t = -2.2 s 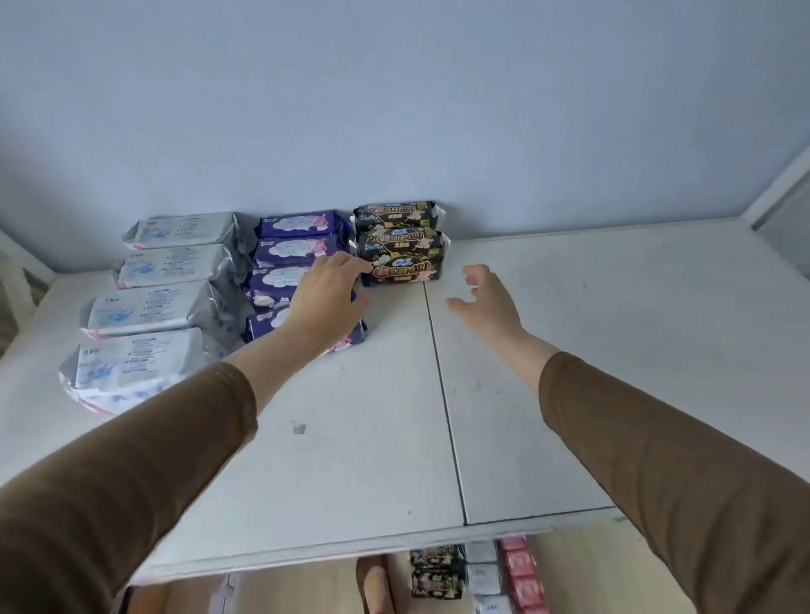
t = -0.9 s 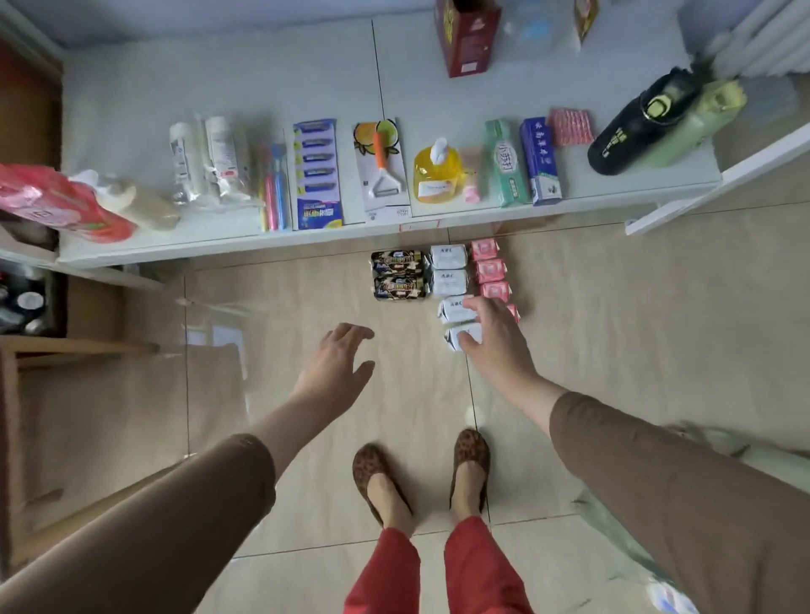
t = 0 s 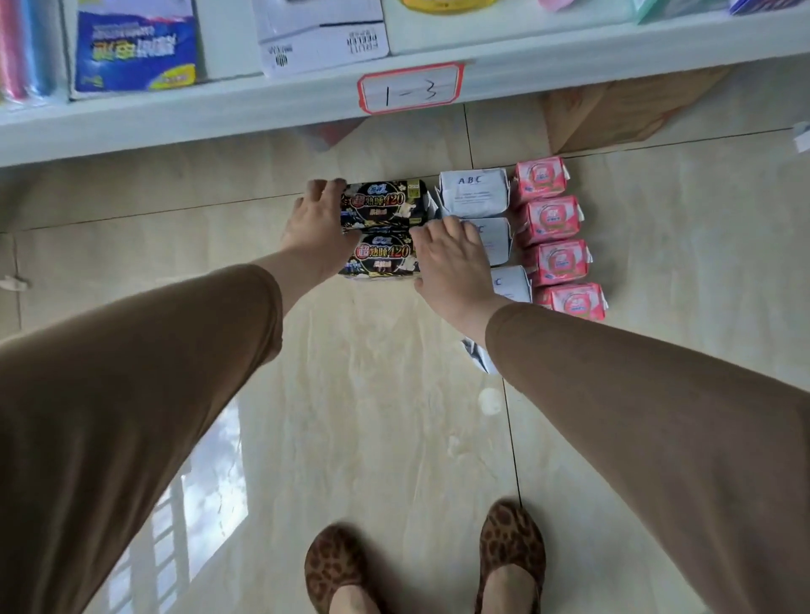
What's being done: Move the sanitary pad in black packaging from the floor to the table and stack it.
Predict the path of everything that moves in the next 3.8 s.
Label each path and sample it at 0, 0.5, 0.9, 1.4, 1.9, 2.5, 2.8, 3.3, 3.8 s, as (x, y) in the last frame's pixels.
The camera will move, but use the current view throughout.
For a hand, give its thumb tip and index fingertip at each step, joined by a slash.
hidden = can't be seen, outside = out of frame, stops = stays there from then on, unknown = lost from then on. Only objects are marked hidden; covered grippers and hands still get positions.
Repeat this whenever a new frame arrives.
black sanitary pad pack: (382, 204) (359, 244) (103, 103) hidden hidden hidden hidden hidden hidden
black sanitary pad pack: (382, 253) (370, 316) hidden hidden hidden hidden hidden hidden hidden
left hand: (356, 232)/(341, 180) (335, 271)/(318, 242) (48, 271)/outside unknown
right hand: (423, 267)/(422, 239) (403, 330)/(405, 292) unknown

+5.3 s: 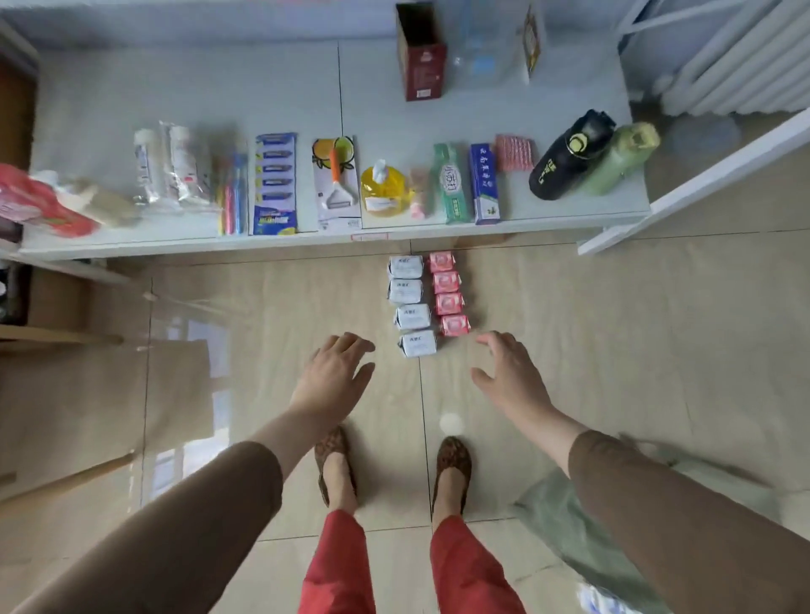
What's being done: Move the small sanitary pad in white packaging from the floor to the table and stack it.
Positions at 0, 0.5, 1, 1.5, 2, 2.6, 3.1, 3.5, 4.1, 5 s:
small white ABC pad pack: (413, 317) (413, 317) (417, 315) (404, 325) (341, 267) outside outside outside outside outside
small white ABC pad pack: (418, 343) (418, 343) (417, 347) (419, 361) (442, 307) hidden outside outside outside outside
left hand: (370, 363)/(372, 348) (401, 349)/(397, 328) (408, 332)/(404, 307) (398, 341)/(388, 322) (339, 309)/(311, 259) outside outside outside outside outside
right hand: (476, 369)/(478, 339) (444, 368)/(441, 335) (427, 361)/(427, 335) (426, 376)/(434, 355) (456, 333)/(459, 289) unknown

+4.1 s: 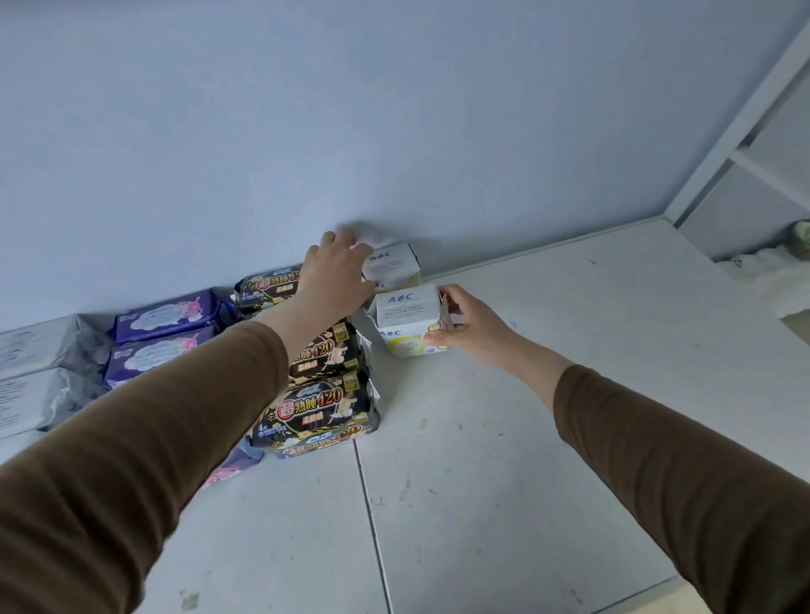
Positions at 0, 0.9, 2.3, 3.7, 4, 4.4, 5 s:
small white ABC pad pack: (465, 588) (465, 588) (465, 588) outside outside outside (489, 516)
left hand: (370, 282)/(367, 253) (387, 398)/(381, 363) outside outside outside outside (469, 523)/(428, 450)
right hand: (426, 340)/(428, 298) (486, 383)/(483, 335) outside outside outside outside outside/(634, 540)

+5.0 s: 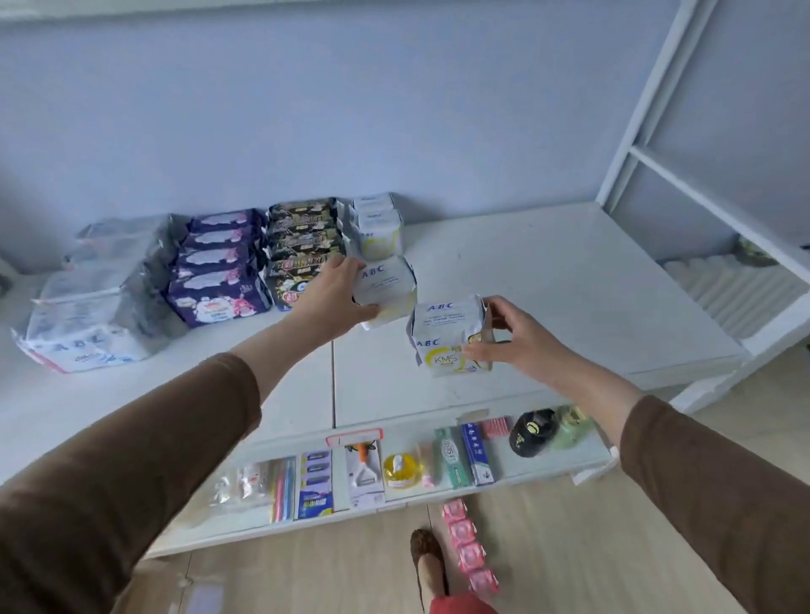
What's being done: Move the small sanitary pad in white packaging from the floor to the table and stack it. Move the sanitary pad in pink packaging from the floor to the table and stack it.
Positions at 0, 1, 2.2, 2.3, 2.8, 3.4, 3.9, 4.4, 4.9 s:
small white ABC pad pack: (385, 289) (384, 248) stops
small white ABC pad pack: (451, 334) (391, 282) stops
pink sanitary pad pack: (471, 557) (471, 557) (471, 557) (471, 557) (471, 557) (471, 557) (473, 556) (477, 566) (491, 571)
pink sanitary pad pack: (482, 582) (482, 582) (482, 582) (482, 582) (482, 582) (482, 582) (483, 583) (499, 599) (548, 573)
left hand: (379, 308)/(362, 269) (376, 256)/(373, 233) (363, 419)/(362, 391) (375, 457)/(376, 431) outside/(460, 589) (471, 601)/(463, 573) (476, 570)/(464, 546) (478, 581)/(468, 565) (492, 573)/(478, 555)
right hand: (463, 350)/(468, 313) (404, 292)/(408, 264) (445, 405)/(444, 372) (463, 444)/(461, 413) (549, 589)/(542, 560) outside/(513, 579) (493, 601)/(488, 573) outside/(505, 596) (552, 589)/(549, 562)

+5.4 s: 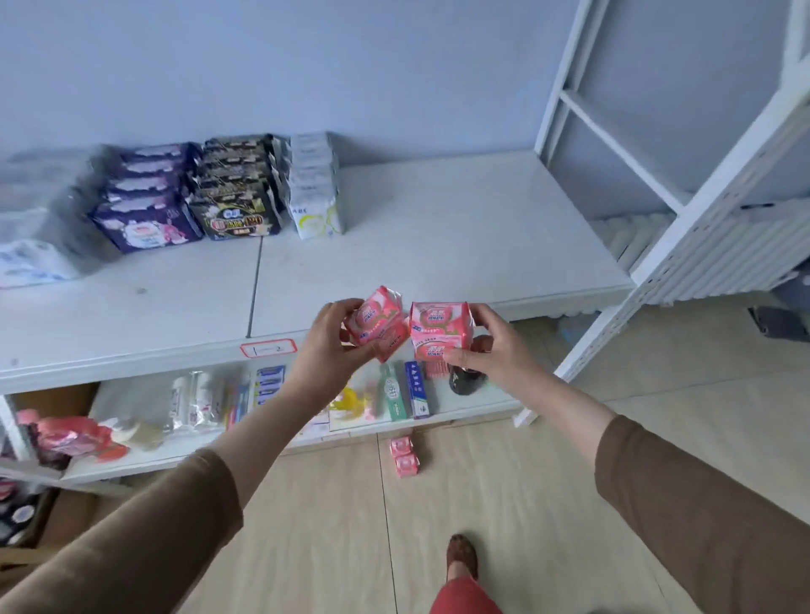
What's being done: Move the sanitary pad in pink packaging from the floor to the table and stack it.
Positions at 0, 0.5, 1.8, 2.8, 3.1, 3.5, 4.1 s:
pink sanitary pad pack: (378, 322) (386, 185) (368, 147) stops
pink sanitary pad pack: (442, 332) (435, 202) (373, 179) (370, 171) stops
left hand: (383, 346)/(367, 309) (382, 199)/(374, 168) (345, 148)/(352, 139) (365, 230)/(364, 209) (376, 305)/(380, 281) (402, 438)/(407, 417) (399, 489)/(398, 469)
right hand: (442, 355)/(452, 316) (438, 214)/(445, 193) (373, 181)/(383, 164) (415, 232)/(420, 210) (428, 311)/(433, 285) (462, 425)/(463, 404) (451, 492)/(453, 472)

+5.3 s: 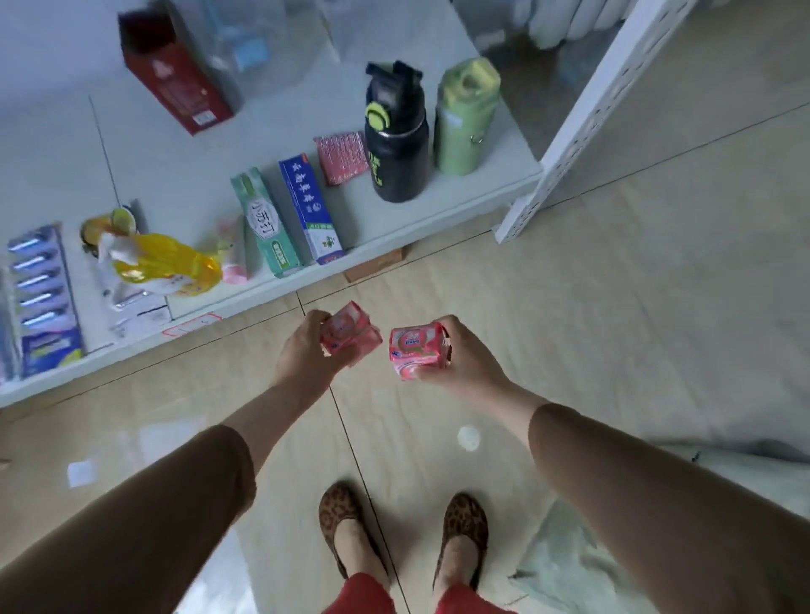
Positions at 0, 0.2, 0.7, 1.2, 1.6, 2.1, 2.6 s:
pink sanitary pad pack: (349, 332) (332, 276) hidden hidden hidden hidden hidden
pink sanitary pad pack: (418, 349) (457, 293) hidden hidden hidden hidden hidden
left hand: (358, 351)/(336, 329) (356, 321)/(320, 267) unknown
right hand: (413, 375)/(428, 336) (442, 345)/(467, 266) unknown

